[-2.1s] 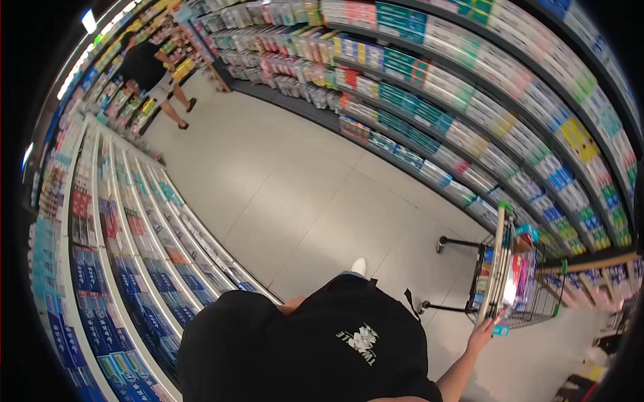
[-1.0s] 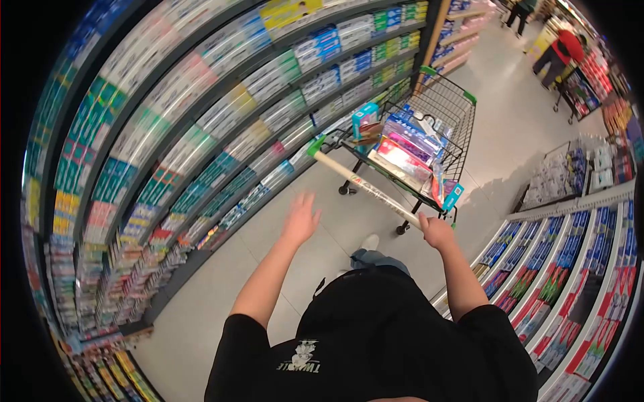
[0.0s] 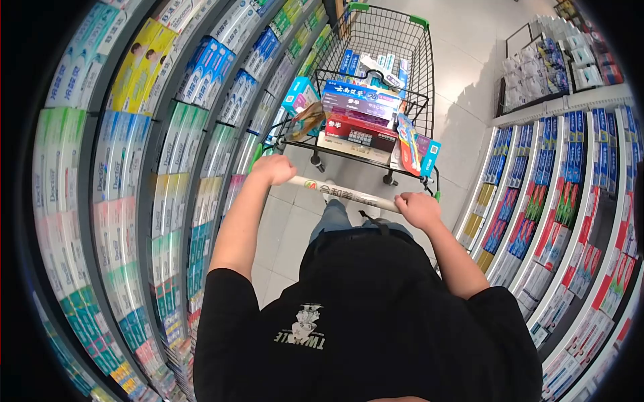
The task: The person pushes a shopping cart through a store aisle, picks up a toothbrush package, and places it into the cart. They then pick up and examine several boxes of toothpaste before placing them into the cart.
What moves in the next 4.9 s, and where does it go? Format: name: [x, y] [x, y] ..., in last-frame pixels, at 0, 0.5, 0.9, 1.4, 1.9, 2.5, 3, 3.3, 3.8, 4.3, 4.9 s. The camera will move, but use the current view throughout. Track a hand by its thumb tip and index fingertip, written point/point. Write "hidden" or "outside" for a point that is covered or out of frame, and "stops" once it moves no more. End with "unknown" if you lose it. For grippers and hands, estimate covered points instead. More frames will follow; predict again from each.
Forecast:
shopping cart with green trim: [364, 100] [363, 86] [364, 86] [366, 95] [369, 86] [368, 105] [380, 134] [382, 157] [383, 205] [409, 223] [421, 195]
left hand: [291, 170]/[286, 175] [292, 148]/[287, 156] [297, 149]/[293, 155] [309, 160]/[299, 163] [318, 155]/[309, 159] [325, 157]/[319, 162] [350, 187]/[336, 194] [348, 205]/[337, 210] [350, 254]/[344, 255] [353, 284]/[340, 282] [334, 249]/[320, 245]
right hand: [398, 198]/[402, 206] [396, 181]/[400, 186] [400, 188]/[401, 194] [408, 197]/[413, 202] [419, 188]/[423, 193] [428, 183]/[433, 190] [444, 188]/[449, 191] [441, 206]/[447, 209] [445, 246]/[450, 242] [445, 279]/[448, 276] [430, 276]/[432, 277]

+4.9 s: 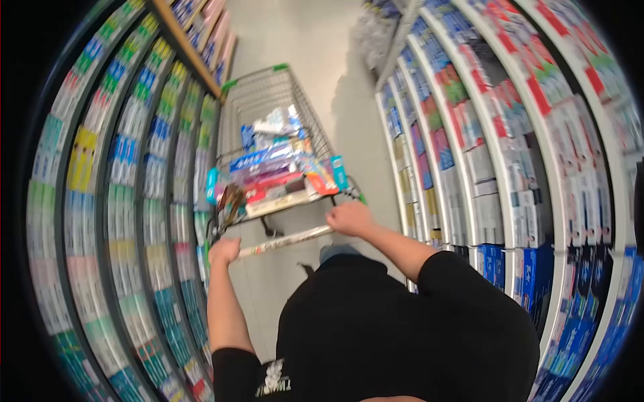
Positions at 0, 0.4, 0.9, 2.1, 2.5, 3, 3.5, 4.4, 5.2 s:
shopping cart with green trim: [274, 154] [251, 151] [238, 132] [254, 100] [259, 91] [260, 96] [242, 88] [252, 79] [273, 93]
left hand: [238, 238]/[233, 245] [221, 222]/[219, 228] [202, 196]/[201, 202] [194, 148]/[189, 151] [197, 135]/[194, 141] [201, 137]/[199, 137] [199, 130]/[193, 137] [208, 119]/[205, 125] [235, 138]/[233, 146]
right hand: [330, 215]/[341, 218] [307, 207]/[320, 211] [283, 192]/[295, 198] [242, 169]/[251, 182] [242, 155]/[251, 166] [248, 154]/[256, 165] [246, 145]/[253, 155] [269, 136]/[277, 147] [324, 146]/[332, 155]

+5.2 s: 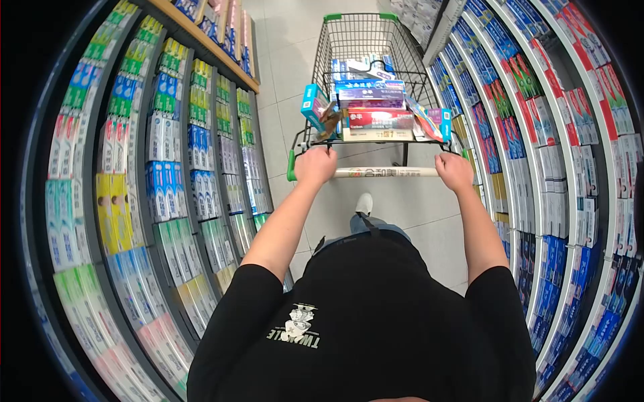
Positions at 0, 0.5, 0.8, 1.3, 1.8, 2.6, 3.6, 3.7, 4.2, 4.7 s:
shopping cart with green trim: [369, 92] [390, 148] [401, 171] [411, 194] [414, 212] [451, 262] [473, 281] [473, 283] [467, 282] [465, 284]
left hand: [330, 151]/[325, 158] [353, 209]/[348, 214] [361, 235]/[355, 239] [370, 257]/[364, 259] [375, 273]/[369, 274] [399, 309]/[393, 311] [426, 330]/[418, 331] stops
right hand: [437, 157]/[442, 165] [455, 212]/[459, 217] [459, 233]/[463, 237] [463, 249]/[467, 251] [466, 264]/[468, 264] [481, 291]/[482, 289] [494, 311]/[495, 308] [494, 312]/[495, 310] [493, 308]/[494, 306] [494, 307]/[496, 305]

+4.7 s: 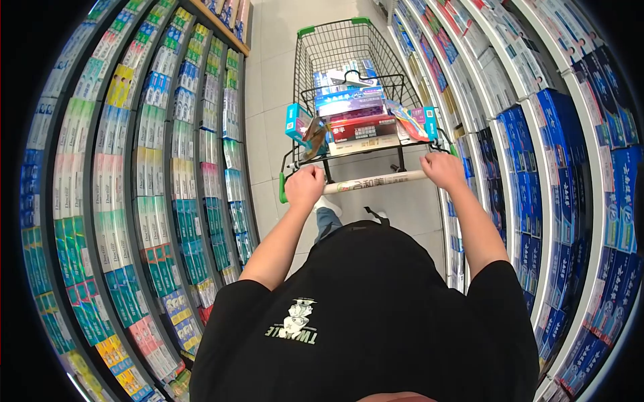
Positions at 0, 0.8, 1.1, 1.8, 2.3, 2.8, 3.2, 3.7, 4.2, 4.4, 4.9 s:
shopping cart with green trim: [349, 98] [350, 102] [349, 102] [346, 99] [333, 92] [308, 81] [292, 66] [270, 58] [262, 54] [262, 54] [269, 52]
left hand: [317, 168]/[314, 175] [317, 170]/[314, 177] [317, 172]/[315, 179] [316, 169]/[314, 176] [305, 160]/[305, 166] [286, 142]/[287, 150] [269, 121]/[271, 127] [251, 109]/[252, 116] [250, 102]/[252, 112] [255, 102]/[256, 113] [273, 103]/[276, 113]
right hand: [422, 159]/[431, 166] [423, 158]/[431, 165] [424, 159]/[431, 165] [422, 157]/[430, 162] [411, 145]/[420, 151] [391, 123]/[402, 129] [367, 97]/[377, 104] [341, 87]/[354, 95] [335, 73]/[349, 80] [336, 68]/[349, 74] [344, 55]/[356, 60]

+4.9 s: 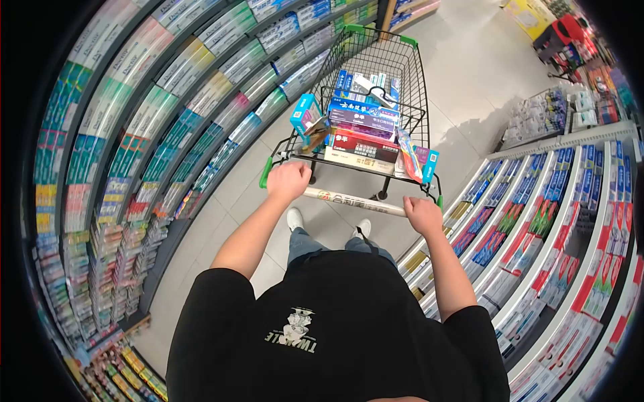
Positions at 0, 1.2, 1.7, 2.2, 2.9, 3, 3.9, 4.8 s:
shopping cart with green trim: [364, 113] [380, 150] [398, 127] [387, 108] [355, 99] [356, 94] [339, 90] [262, 139]
left hand: [306, 167]/[301, 175] [364, 237]/[352, 250] [379, 219]/[367, 232] [398, 203]/[390, 216] [418, 183]/[414, 197] [423, 175]/[420, 189] [427, 130]/[431, 145] [356, 116]/[366, 132]
right hand: [406, 199]/[409, 209] [447, 190]/[448, 193] [451, 160]/[452, 166] [452, 133]/[455, 139] [442, 105]/[449, 106] [440, 96]/[446, 97] [401, 59]/[406, 59] [310, 63]/[316, 60]

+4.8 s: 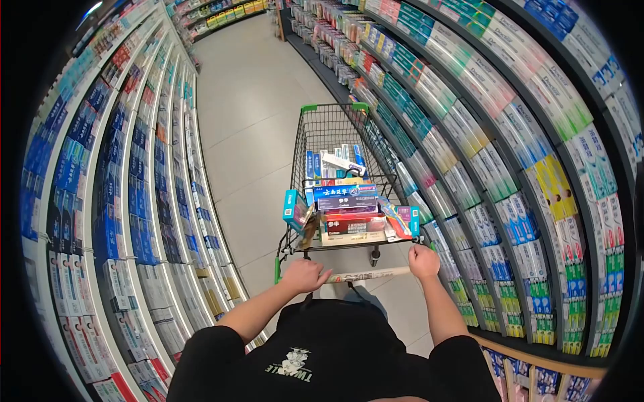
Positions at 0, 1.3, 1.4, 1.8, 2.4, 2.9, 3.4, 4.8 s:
shopping cart with green trim: [340, 186] [321, 100] [319, 95] [306, 74] [294, 54] [285, 40] [281, 34] [278, 17]
blue and orange cartoon toothbrush package: [395, 218] [395, 218] [395, 218] [395, 218] [395, 218] [315, 49] [312, 27] [341, 5]
left hand: [329, 272]/[315, 275] [309, 153]/[298, 160] [306, 144]/[295, 152] [297, 114]/[287, 122] [294, 88]/[279, 93] [281, 69]/[268, 75] [270, 59]/[258, 63] [287, 31]/[286, 36]
right hand: [413, 249]/[416, 255] [377, 131]/[381, 138] [373, 122]/[378, 130] [357, 96]/[362, 103] [342, 71]/[346, 75] [318, 51]/[324, 49] [314, 30]/[316, 32] [334, 9]/[338, 10]

